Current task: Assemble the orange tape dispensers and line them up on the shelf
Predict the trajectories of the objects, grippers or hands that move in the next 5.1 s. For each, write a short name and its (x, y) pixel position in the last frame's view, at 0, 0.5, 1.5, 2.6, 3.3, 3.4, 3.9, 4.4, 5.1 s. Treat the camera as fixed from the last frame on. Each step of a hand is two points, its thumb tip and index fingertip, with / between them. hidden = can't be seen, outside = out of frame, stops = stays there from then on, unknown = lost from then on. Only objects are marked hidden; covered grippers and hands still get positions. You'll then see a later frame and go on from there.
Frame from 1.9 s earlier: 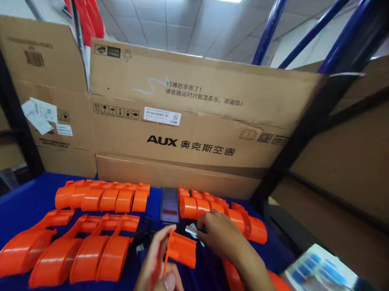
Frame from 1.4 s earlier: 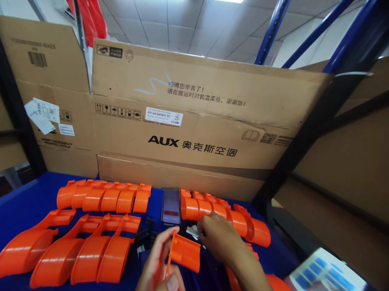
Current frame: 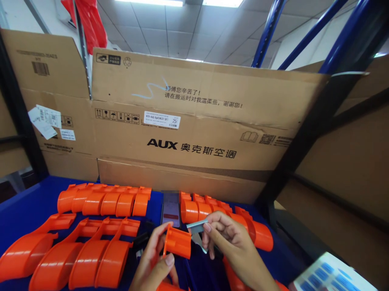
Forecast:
orange tape dispenser body: (174, 250) (174, 250) (170, 240) (172, 239) (175, 240) (174, 240) (155, 252) (162, 246) (167, 241)
serrated metal blade: (198, 226) (198, 217) (195, 221) (188, 221) (180, 222) (178, 221) (165, 212) (172, 218) (174, 217)
left hand: (170, 248)/(171, 219) (171, 251)/(171, 221) (167, 236)/(164, 214) (167, 235)/(164, 214) (173, 242)/(169, 215) (172, 238)/(168, 213) (153, 223)/(153, 204) (159, 230)/(163, 210) (164, 232)/(163, 208)
right hand: (204, 221)/(204, 226) (204, 216)/(201, 217) (201, 216)/(199, 233) (194, 222)/(192, 237) (191, 245)/(184, 216) (191, 245)/(185, 216) (184, 237)/(180, 232) (174, 247)/(169, 235) (196, 213)/(195, 210)

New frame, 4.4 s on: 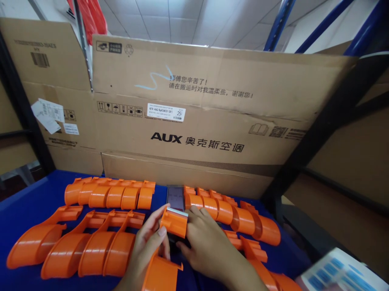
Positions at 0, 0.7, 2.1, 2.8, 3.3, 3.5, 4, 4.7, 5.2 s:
black plastic roller: hidden (201, 201) (178, 221) (179, 222) (180, 224) (180, 223) (178, 221) (175, 226) (173, 225)
small blue side cap: hidden hidden hidden hidden hidden hidden (199, 220) (196, 219) (193, 227)
left hand: (165, 223)/(168, 204) (170, 226)/(169, 202) (172, 226)/(170, 206) (172, 227)/(172, 208) (174, 229)/(173, 208) (174, 229)/(173, 208) (173, 225)/(171, 208) (177, 229)/(172, 215) (177, 226)/(170, 214)
right hand: (180, 240)/(175, 229) (203, 207)/(201, 204) (193, 243)/(188, 228) (194, 242)/(189, 228) (196, 236)/(188, 231) (195, 230)/(189, 230) (207, 218)/(195, 210) (195, 218)/(193, 233) (192, 228)/(192, 231)

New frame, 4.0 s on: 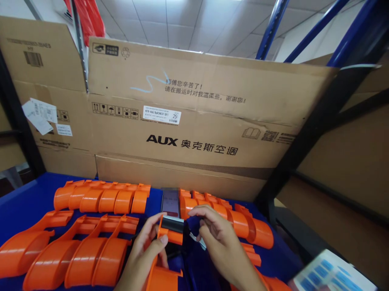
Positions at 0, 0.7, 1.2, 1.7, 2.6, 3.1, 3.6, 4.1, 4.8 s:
orange tape dispenser body: (168, 242) (166, 246) (165, 245) (165, 246) (166, 251) (172, 262) (172, 272) (169, 271) (181, 281)
serrated metal blade: (173, 218) (171, 223) (168, 222) (168, 221) hidden hidden (180, 230) hidden hidden
black plastic roller: (172, 226) (169, 230) (168, 229) (168, 229) (175, 235) (180, 236) (176, 236) hidden hidden
small blue side cap: (193, 224) (190, 223) (188, 231) (182, 239) (188, 243) (187, 251) (181, 252) (167, 241) (176, 265)
long blue plastic cover: hidden hidden hidden hidden hidden hidden hidden (204, 279) (210, 271)
left hand: (167, 230)/(166, 211) (171, 233)/(166, 218) (171, 231)/(165, 218) (171, 232)/(164, 217) (175, 238)/(169, 214) (181, 269)/(188, 229) (184, 253)/(188, 233) (168, 238)/(172, 228) (172, 262)/(183, 235)
right hand: (201, 222)/(190, 213) (189, 222)/(188, 237) (186, 232)/(187, 235) (185, 243)/(188, 253) (191, 233)/(187, 213) (187, 243)/(185, 227) (185, 242)/(186, 233) (210, 276)/(197, 254) (212, 239)/(207, 244)

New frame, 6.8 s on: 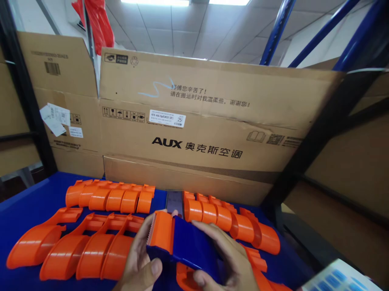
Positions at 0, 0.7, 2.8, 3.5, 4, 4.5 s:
orange tape dispenser body: (177, 249) (178, 229) hidden hidden hidden hidden
long blue plastic cover: (195, 248) (185, 251) hidden hidden hidden hidden
orange tape dispenser body: (129, 200) (129, 200) hidden (146, 199) (177, 206) (191, 248)
left hand: (154, 257)/(157, 215) (166, 234)/(159, 216) (156, 213)/(171, 191) (140, 207)/(154, 187) (164, 219)/(188, 193) (185, 215)/(184, 198)
right hand: (193, 270)/(196, 221) (189, 261)/(188, 228) unknown

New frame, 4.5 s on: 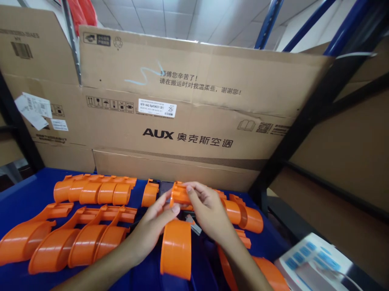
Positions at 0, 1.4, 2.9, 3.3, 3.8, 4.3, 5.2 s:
orange tape dispenser body: (177, 234) (160, 243) (164, 245) (163, 245) (163, 243) (165, 246) (161, 245)
serrated metal blade: hidden (193, 207) (188, 197) (187, 199) (181, 199) (170, 201) (168, 198)
left hand: (175, 205)/(175, 189) (160, 214)/(155, 195) (162, 212)/(158, 197) (161, 210)/(157, 197) (161, 210)/(158, 199) (165, 216)/(163, 201) (161, 213)/(158, 198)
right hand: (189, 184)/(180, 185) (199, 208)/(199, 212) (193, 197)/(193, 202) (191, 197)/(191, 202) (186, 204)/(185, 204) (182, 218)/(174, 202) (172, 234)/(166, 235)

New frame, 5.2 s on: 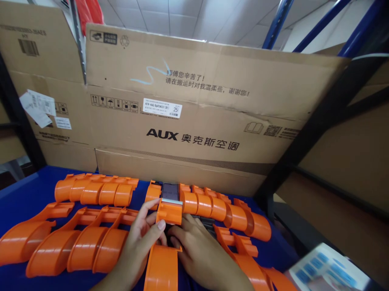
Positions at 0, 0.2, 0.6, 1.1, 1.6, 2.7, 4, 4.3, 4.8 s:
black plastic roller: hidden hidden hidden (198, 216) (184, 206) (167, 205) (170, 209) (171, 208) (170, 212)
left hand: (165, 217)/(162, 200) (167, 218)/(164, 202) (167, 219)/(163, 203) (163, 214)/(159, 198) (169, 220)/(165, 202) (161, 212)/(156, 194) (164, 216)/(161, 198) (164, 216)/(162, 200) (167, 218)/(162, 202)

